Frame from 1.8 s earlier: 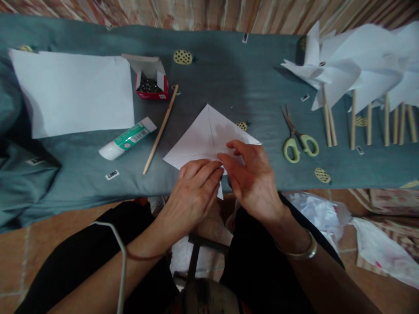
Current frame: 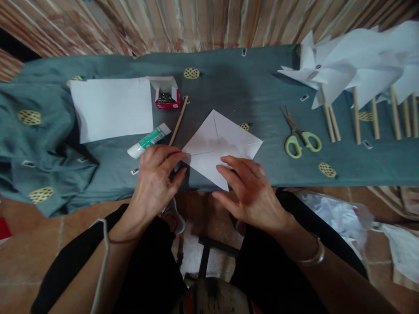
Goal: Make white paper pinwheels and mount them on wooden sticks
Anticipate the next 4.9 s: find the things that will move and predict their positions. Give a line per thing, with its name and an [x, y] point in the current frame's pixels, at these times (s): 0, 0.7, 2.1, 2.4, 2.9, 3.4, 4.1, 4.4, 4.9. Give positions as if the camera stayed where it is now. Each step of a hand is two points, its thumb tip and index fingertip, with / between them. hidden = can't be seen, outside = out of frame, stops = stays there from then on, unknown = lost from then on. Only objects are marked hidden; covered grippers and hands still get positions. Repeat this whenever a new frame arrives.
left hand: [184, 167]/[190, 157] [180, 161]/[182, 158] [212, 162]/[211, 148] [211, 163]/[214, 151] [213, 169]/[214, 149] [210, 173]/[218, 158] stops

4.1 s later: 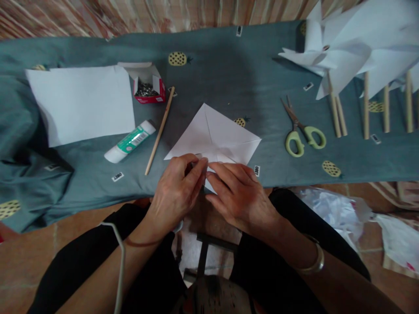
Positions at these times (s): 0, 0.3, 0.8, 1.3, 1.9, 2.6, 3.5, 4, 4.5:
left hand: [203, 175]/[208, 160] [203, 175]/[208, 159] [204, 176]/[211, 158] [205, 176]/[210, 159] [205, 176]/[210, 159] [206, 176]/[210, 160] [205, 177]/[211, 160] [204, 177]/[211, 160] [193, 168]/[200, 143]
right hand: [209, 194]/[206, 174] [209, 194]/[206, 175] [209, 194]/[207, 175] [222, 178]/[217, 160] [219, 175]/[213, 156] [218, 174]/[211, 157] [221, 169]/[208, 157] [252, 141]/[247, 118] [257, 147]/[252, 129]

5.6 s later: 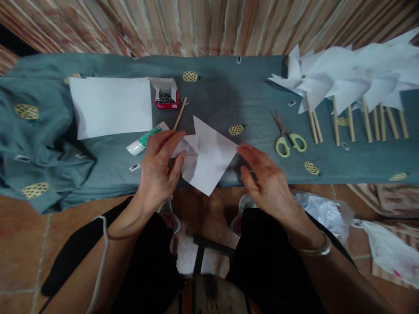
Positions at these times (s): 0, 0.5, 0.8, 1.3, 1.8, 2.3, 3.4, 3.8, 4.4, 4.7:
white paper square folded into a pinwheel: [203, 155] [202, 159] [213, 150] [215, 146] [214, 145] [212, 144] stops
left hand: [184, 152]/[187, 134] [179, 163]/[178, 141] [196, 155]/[198, 131] [216, 178]/[221, 164] [210, 176]/[220, 164] [212, 177]/[219, 169] [215, 181]/[224, 168] stops
right hand: [243, 171]/[233, 150] [238, 162]/[228, 146] [252, 167]/[244, 153] [252, 170]/[240, 156] [253, 164]/[241, 153] [235, 158]/[229, 156] [222, 153]/[218, 150] [221, 154]/[217, 152] stops

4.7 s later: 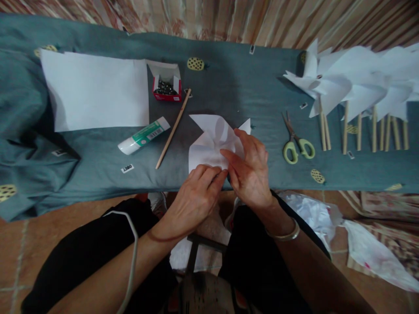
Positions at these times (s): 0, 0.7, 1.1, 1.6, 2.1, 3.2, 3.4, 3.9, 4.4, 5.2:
white paper square folded into a pinwheel: [217, 147] [218, 147] [217, 147] [217, 148] [220, 146] [216, 149] [218, 150] stops
left hand: [222, 187]/[228, 172] [221, 186]/[228, 173] [222, 187]/[228, 173] [222, 186]/[228, 174] [220, 184]/[229, 172] [216, 184]/[222, 171] [215, 185]/[221, 178] [214, 186]/[218, 180] [218, 192]/[225, 182] [220, 195]/[231, 180]
right hand: [229, 161]/[219, 155] [233, 160]/[220, 153] [228, 161]/[215, 152] [233, 159]/[218, 152] [261, 140]/[259, 122] [253, 160]/[248, 143] [250, 169]/[245, 152] [261, 176]/[253, 172] [245, 180]/[238, 177] [232, 165]/[225, 163]

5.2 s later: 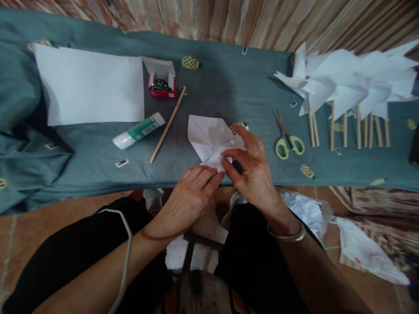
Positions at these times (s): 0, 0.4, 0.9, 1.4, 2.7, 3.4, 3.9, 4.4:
white paper square folded into a pinwheel: [215, 147] [215, 147] [218, 148] [217, 149] [234, 148] stops
left hand: [214, 189]/[224, 174] [214, 190]/[225, 177] [205, 188]/[215, 183] [189, 147]/[201, 141] [223, 158]/[230, 153] [223, 159]/[230, 154] [222, 155]/[230, 151] [197, 150]/[200, 131]
right hand: [225, 160]/[218, 158] [225, 162]/[221, 149] [242, 172]/[239, 170] [248, 161]/[246, 147] [235, 172]/[222, 164] [235, 174]/[225, 167] [237, 176]/[232, 173] [229, 178]/[226, 174]

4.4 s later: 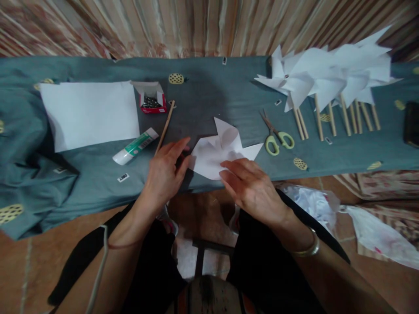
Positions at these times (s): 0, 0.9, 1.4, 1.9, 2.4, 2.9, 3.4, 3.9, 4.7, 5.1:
white paper square folded into a pinwheel: [223, 153] [232, 144] [238, 143] [235, 149] [233, 150] [233, 148] [232, 149] [232, 149] [230, 149] [229, 150]
left hand: [190, 157]/[192, 140] [200, 165]/[205, 147] [214, 176]/[225, 167] [218, 176]/[231, 166] [227, 175]/[237, 165] [231, 176]/[239, 167] [232, 176]/[239, 169] [231, 176]/[240, 169] [223, 172]/[231, 164] [214, 169]/[219, 152]
right hand: [223, 180]/[221, 177] [230, 173]/[224, 162] [251, 171]/[241, 160] [243, 175]/[238, 175] [244, 163]/[241, 164] [243, 161]/[240, 162] [244, 161]/[240, 163] [245, 163]/[231, 152] [232, 166]/[223, 155] [249, 158]/[234, 150]

